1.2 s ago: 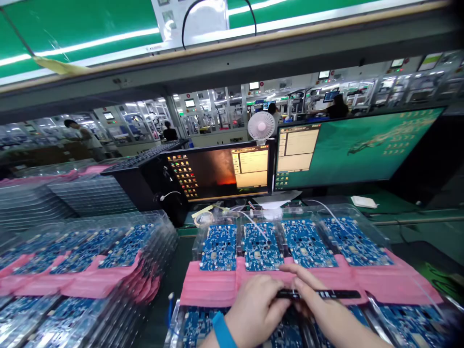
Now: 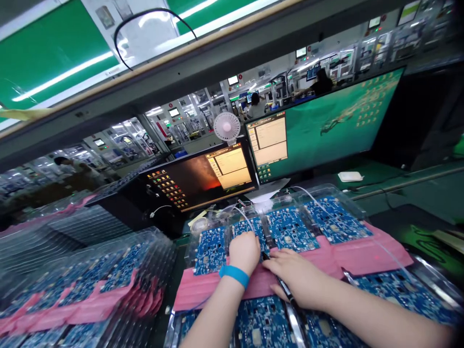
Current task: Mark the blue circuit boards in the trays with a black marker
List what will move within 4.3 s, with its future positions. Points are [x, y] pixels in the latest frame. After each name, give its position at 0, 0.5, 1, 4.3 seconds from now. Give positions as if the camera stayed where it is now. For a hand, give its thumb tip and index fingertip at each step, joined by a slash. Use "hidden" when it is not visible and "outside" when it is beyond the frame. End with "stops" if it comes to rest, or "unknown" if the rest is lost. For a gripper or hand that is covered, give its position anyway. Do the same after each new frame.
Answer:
white flat cable: [243, 216] [243, 217] [246, 250] [258, 260]
left hand: [256, 237]/[252, 240] [254, 234]/[251, 238] [261, 292]/[260, 308] outside/[290, 323]

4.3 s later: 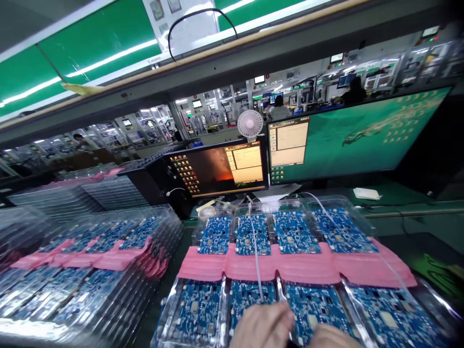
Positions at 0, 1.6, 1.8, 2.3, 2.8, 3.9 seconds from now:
black marker cap: hidden [280, 343] [268, 336] outside outside outside
left hand: [282, 330]/[281, 304] outside/[282, 335] [267, 347]/[273, 336] outside outside outside

